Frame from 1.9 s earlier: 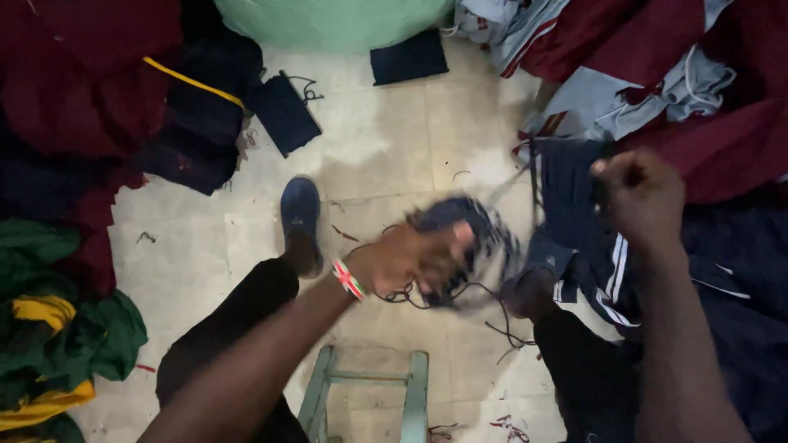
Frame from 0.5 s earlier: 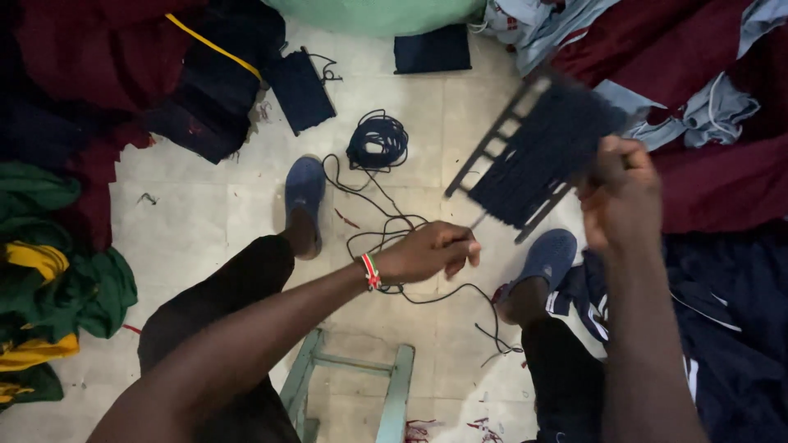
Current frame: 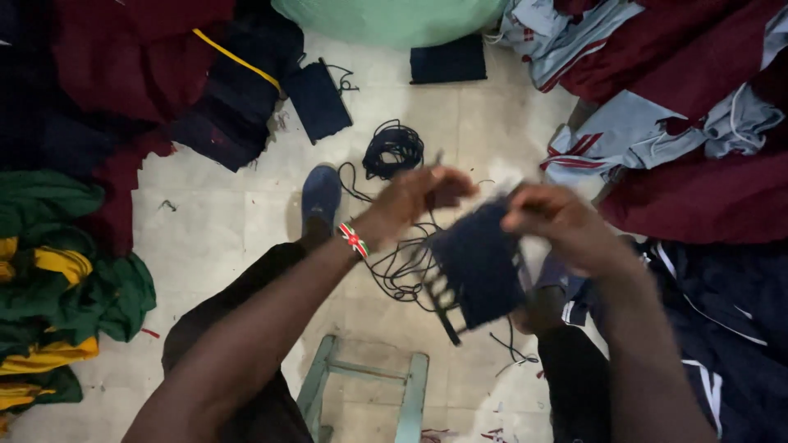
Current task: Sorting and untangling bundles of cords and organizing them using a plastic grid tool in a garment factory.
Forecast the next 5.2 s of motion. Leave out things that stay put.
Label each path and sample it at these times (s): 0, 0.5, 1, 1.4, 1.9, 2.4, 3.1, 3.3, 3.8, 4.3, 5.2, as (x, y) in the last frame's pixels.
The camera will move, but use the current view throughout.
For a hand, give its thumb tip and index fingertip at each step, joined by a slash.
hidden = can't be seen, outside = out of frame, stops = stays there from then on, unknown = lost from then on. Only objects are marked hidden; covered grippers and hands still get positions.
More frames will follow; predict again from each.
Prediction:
plastic grid winder with navy cord: (478, 265) (501, 262) (552, 168) (479, 288) (562, 157) (497, 255) (534, 227) (475, 277) (536, 206) (556, 173) (502, 206)
looped navy cord hank: (432, 191) (401, 162) (435, 217) (397, 138) (443, 232) (393, 163) (418, 168) (397, 159) (424, 196) (457, 259) (428, 205)
left hand: (440, 169)/(467, 180) (403, 128)/(423, 125) (448, 183)/(440, 217) (400, 115)/(412, 94) (464, 205)/(466, 233) (422, 155)/(443, 108) (412, 204)/(444, 179) (410, 195)/(445, 186) (436, 191)/(448, 194) (470, 255)/(503, 274) (444, 171)/(455, 179)
right hand: (509, 213)/(511, 219) (508, 235)/(501, 234) (616, 154)/(610, 160) (502, 244)/(505, 247) (627, 143)/(620, 150) (509, 221)/(506, 225) (603, 150)/(601, 150) (613, 140)/(609, 143) (568, 177)/(571, 176) (623, 153)/(625, 159) (555, 169)/(559, 172)

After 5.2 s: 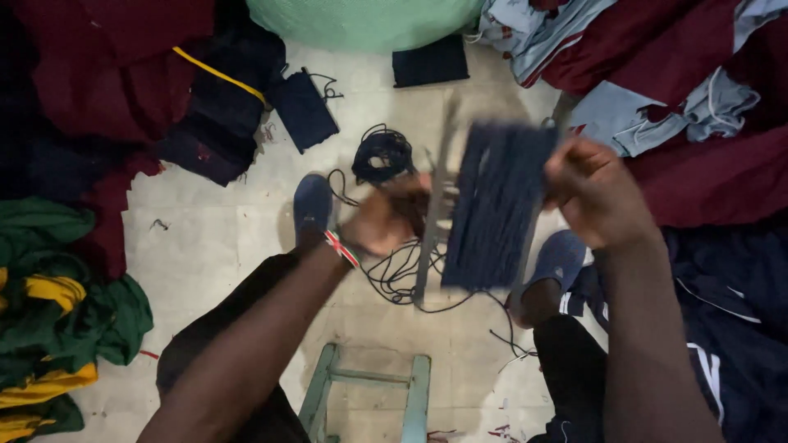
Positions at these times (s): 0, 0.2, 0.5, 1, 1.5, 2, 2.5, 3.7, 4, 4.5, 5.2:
plastic grid winder with navy cord: (492, 206) (541, 132) (495, 235) (553, 156) (496, 239) (498, 242) (555, 145) (471, 275) (534, 171) (551, 126) (502, 190)
looped navy cord hank: (416, 212) (446, 244) (367, 150) (441, 247) (399, 213) (384, 165) (466, 261) (385, 187) (443, 244) (438, 239) (418, 224)
left hand: (429, 175)/(441, 182) (452, 259)/(474, 254) (381, 123)/(406, 107) (461, 245)/(490, 256) (412, 194)/(441, 166) (388, 155)/(415, 126) (452, 265)/(489, 276) (404, 176)/(428, 153) (435, 240)/(461, 248) (454, 274)/(443, 294) (428, 199)/(455, 194)
right hand: (543, 163)/(548, 166) (615, 124)/(618, 142) (512, 216)/(510, 217) (616, 133)/(596, 138) (539, 174)/(529, 178) (513, 204)/(506, 201) (620, 126)/(598, 139) (495, 209)/(475, 216) (588, 131)/(570, 147) (619, 119)/(599, 130) (541, 135)/(531, 152)

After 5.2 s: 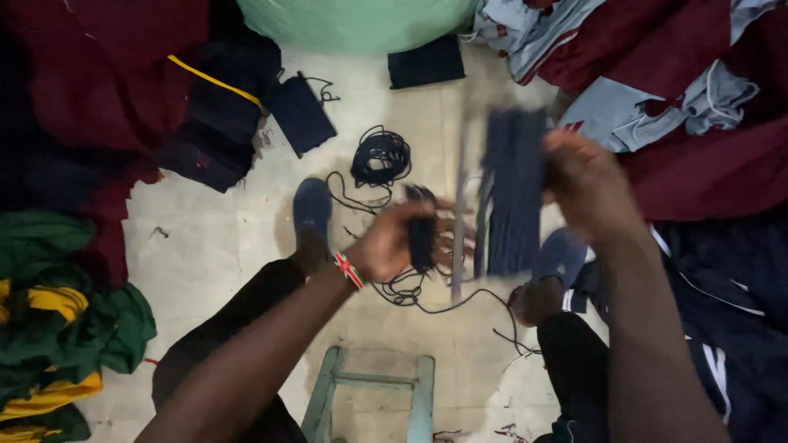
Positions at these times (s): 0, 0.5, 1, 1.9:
plastic grid winder with navy cord: (507, 194) (475, 258) (539, 153) (501, 258)
looped navy cord hank: (421, 229) (333, 161) (430, 227) (349, 151)
left hand: (431, 203)/(459, 199) (342, 146)/(364, 121) (429, 228)/(437, 237) (346, 120)/(377, 123)
right hand: (547, 137)/(537, 155) (507, 208)/(482, 206) (602, 140)/(580, 143) (530, 214)/(511, 216)

